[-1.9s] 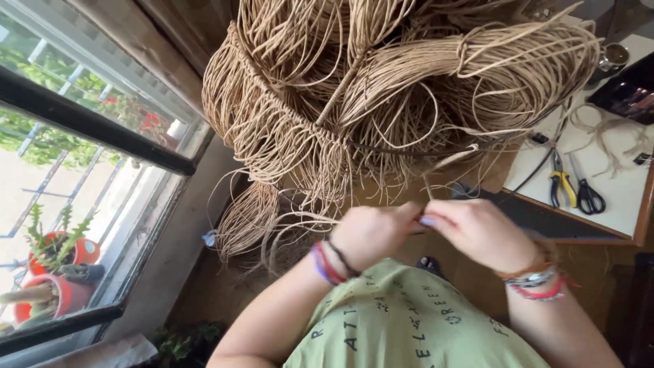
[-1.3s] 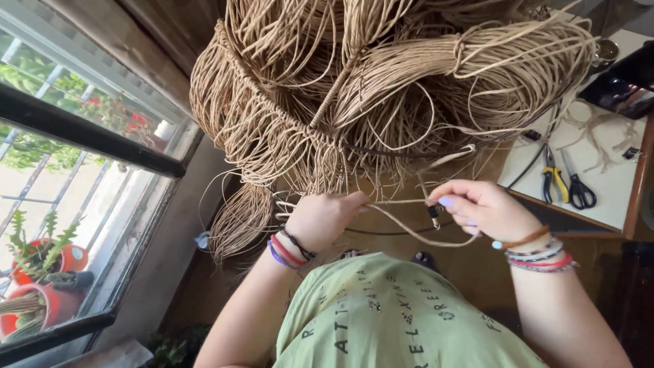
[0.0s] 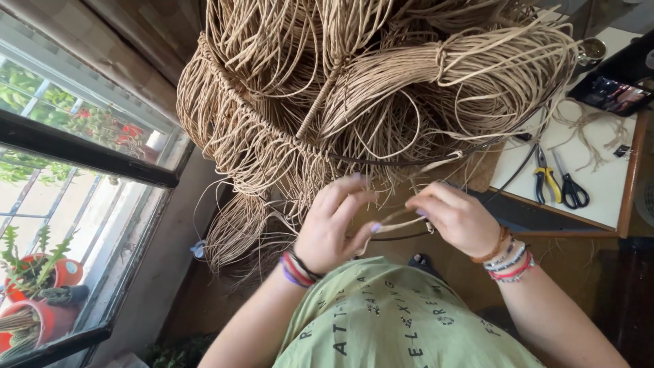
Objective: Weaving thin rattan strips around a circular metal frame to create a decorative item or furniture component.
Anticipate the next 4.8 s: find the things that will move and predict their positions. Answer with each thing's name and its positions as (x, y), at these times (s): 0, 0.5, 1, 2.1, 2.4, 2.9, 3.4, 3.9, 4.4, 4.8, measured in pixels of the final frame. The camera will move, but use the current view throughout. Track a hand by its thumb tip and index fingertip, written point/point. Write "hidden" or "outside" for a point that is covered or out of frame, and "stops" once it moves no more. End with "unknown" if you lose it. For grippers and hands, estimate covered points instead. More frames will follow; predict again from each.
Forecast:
thin tan rattan strip: (396, 223) (400, 176) (403, 194) (420, 178) (414, 185) (421, 180) (416, 190) (404, 202) (409, 200) (409, 183)
left hand: (380, 224)/(378, 194) (393, 189)/(396, 165) (376, 195)/(376, 167) (416, 156)/(409, 151) (411, 200)/(412, 191) (439, 236)/(423, 241) (413, 203)/(407, 202) (372, 238)/(370, 241) (404, 225)/(396, 207) (411, 200)/(406, 192)
right hand: (418, 210)/(412, 203) (403, 158)/(399, 157) (393, 155)/(390, 154) (419, 174)/(423, 167) (422, 188)/(418, 186) (434, 180)/(429, 181) (428, 183)/(421, 184) (427, 188)/(419, 190) (425, 185)/(416, 192) (422, 183)/(412, 186)

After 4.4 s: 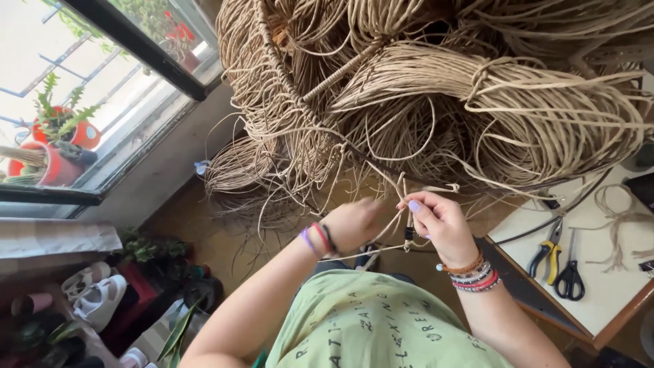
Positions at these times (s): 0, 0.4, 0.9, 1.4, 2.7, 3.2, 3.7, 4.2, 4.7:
thin tan rattan strip: (393, 210) (401, 193) (396, 209) (390, 211) (388, 203) (373, 207) (363, 184) (363, 162) (363, 187)
left hand: (380, 231)/(382, 211) (397, 211)/(397, 201) (387, 239)/(390, 240) (370, 235)/(366, 235) (374, 235)/(366, 235) (363, 232)/(362, 193) (383, 151)/(383, 157) (390, 108)/(393, 124) (370, 84)/(367, 124)
right hand: (413, 202)/(401, 205) (411, 199)/(400, 198) (412, 199)/(401, 197) (408, 200)/(396, 200) (406, 198)/(399, 199) (391, 197)/(385, 197) (405, 184)/(394, 183) (389, 194)/(374, 198) (387, 198)/(376, 227)

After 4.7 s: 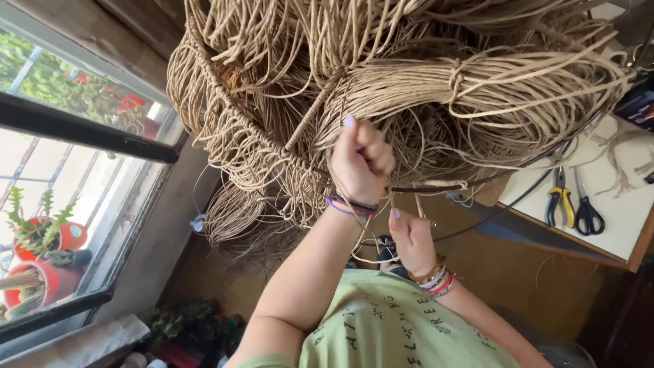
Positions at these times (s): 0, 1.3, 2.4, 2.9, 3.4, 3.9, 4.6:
thin tan rattan strip: (372, 210) (381, 207) (331, 196) (303, 194) (305, 199) hidden hidden
left hand: (346, 113)/(356, 150) (390, 231)/(395, 243) (318, 223)/(333, 205) (283, 209)/(296, 204) (299, 238)/(296, 229) (493, 252)/(492, 246) outside
right hand: (397, 209)/(396, 239) (397, 194)/(404, 194) (344, 182)/(349, 174) (324, 173)/(326, 164) (343, 195)/(333, 165) (468, 248)/(475, 214) outside

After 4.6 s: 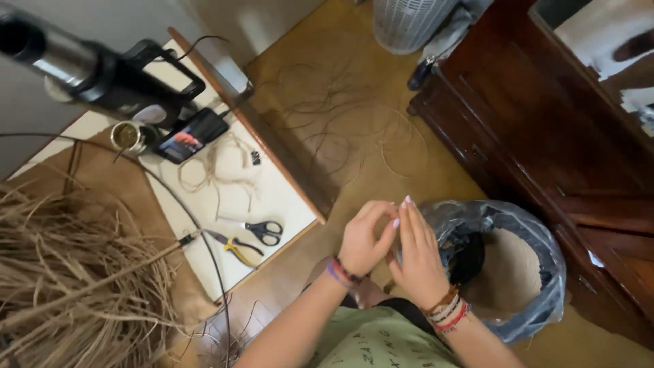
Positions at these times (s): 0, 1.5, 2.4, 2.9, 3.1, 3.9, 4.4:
thin tan rattan strip: (393, 143) (375, 141) (402, 93) (438, 126) (439, 133) (422, 184) (429, 140)
left hand: (395, 220)/(398, 218) (364, 144)/(364, 134) (391, 45)/(402, 48) (444, 183)/(440, 187) (439, 198)/(451, 165) (354, 130)/(365, 127) (436, 204)/(431, 199)
right hand: (392, 247)/(401, 207) (379, 160)/(382, 144) (417, 168)/(426, 179) (419, 106)/(400, 122) (434, 130)/(415, 149) (453, 211)/(461, 229) (430, 145)/(414, 160)

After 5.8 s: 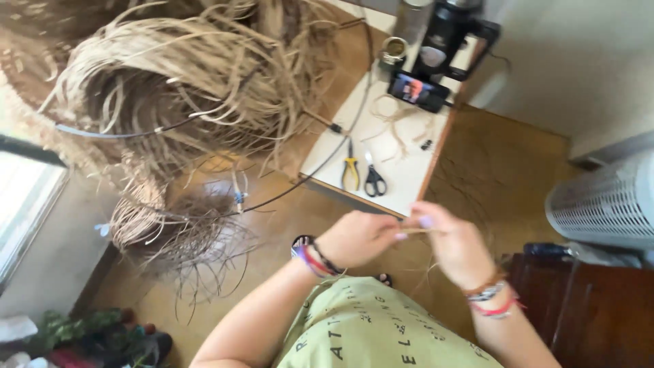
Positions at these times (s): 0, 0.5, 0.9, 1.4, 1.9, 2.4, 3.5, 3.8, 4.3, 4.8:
thin tan rattan strip: (411, 230) (295, 204) (269, 185) (273, 172) (261, 206) (191, 196) (139, 199) (144, 197) (132, 193) (147, 216)
left hand: (398, 234)/(396, 239) (271, 206)/(276, 208) (255, 195)/(254, 206) (269, 205)/(277, 199) (215, 200)/(223, 202) (108, 193)/(111, 201) (116, 183)/(118, 181) (116, 169)/(126, 166) (95, 159)/(103, 156) (108, 206)/(85, 161)
right hand: (424, 218)/(410, 205) (322, 198)/(307, 189) (279, 174)/(263, 172) (274, 178)/(274, 191) (297, 194)/(289, 194) (264, 184)/(263, 195) (156, 226)/(154, 228) (161, 226)/(157, 224) (162, 226)/(158, 229) (147, 221)/(153, 234)

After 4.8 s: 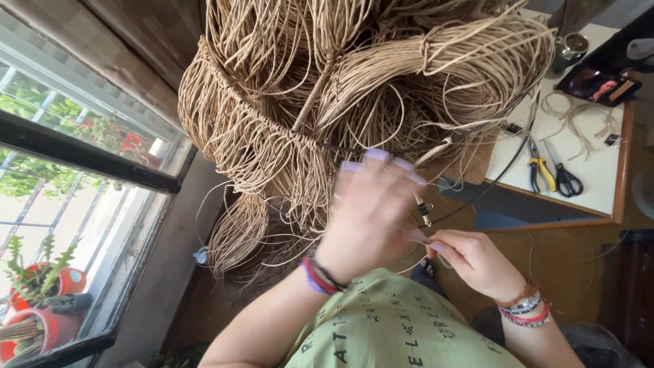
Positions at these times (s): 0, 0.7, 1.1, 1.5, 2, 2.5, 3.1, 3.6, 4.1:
thin tan rattan strip: (421, 238) (416, 233) (412, 201) (412, 205) (407, 209) (393, 217) (390, 224) (379, 219) (388, 215)
left hand: (417, 232)/(423, 183) (407, 255)/(396, 190) (318, 230)/(310, 197) (298, 219)/(325, 215) (330, 244)/(346, 218) (316, 237)/(335, 223) (359, 232)/(355, 229) (343, 217)/(345, 214) (373, 231)/(362, 194)
right hand: (434, 245)/(431, 258) (445, 239)/(443, 240) (492, 231)/(480, 233) (513, 227)/(505, 229) (485, 218)/(476, 221) (454, 225)/(455, 231) (435, 212)/(423, 214) (416, 229)/(414, 228) (420, 203)/(411, 196)

